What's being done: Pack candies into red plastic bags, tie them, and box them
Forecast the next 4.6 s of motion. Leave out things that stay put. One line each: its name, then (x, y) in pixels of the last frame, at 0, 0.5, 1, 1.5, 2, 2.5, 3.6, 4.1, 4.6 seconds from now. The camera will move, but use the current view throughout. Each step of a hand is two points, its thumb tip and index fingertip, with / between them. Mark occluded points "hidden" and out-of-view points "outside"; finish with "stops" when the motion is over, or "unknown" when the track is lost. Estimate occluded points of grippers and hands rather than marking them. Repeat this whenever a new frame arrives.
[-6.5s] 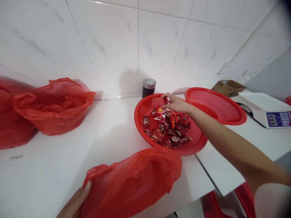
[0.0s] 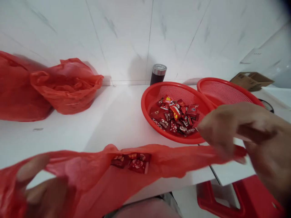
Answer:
red plastic candy bag: hidden hidden (111, 139) (114, 149) (129, 163) (123, 179) (120, 162) (122, 155) (123, 151)

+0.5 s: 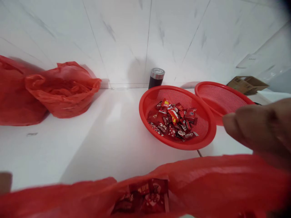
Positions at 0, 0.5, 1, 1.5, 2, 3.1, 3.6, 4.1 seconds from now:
red plastic candy bag: hidden (106, 147) (109, 159) (125, 173) (118, 190) (116, 171) (118, 163) (120, 158)

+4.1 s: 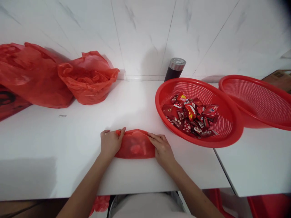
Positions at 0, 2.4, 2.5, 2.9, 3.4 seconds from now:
red plastic candy bag: (135, 145) outside stops
small open red bag stuffed with plastic bags: (89, 79) (89, 79) (89, 79) (89, 71) (107, 84)
right hand: (157, 144)/(145, 136) (154, 149)/(152, 151) (153, 149)/(152, 151) (152, 149)/(151, 151) (138, 119)/(133, 118)

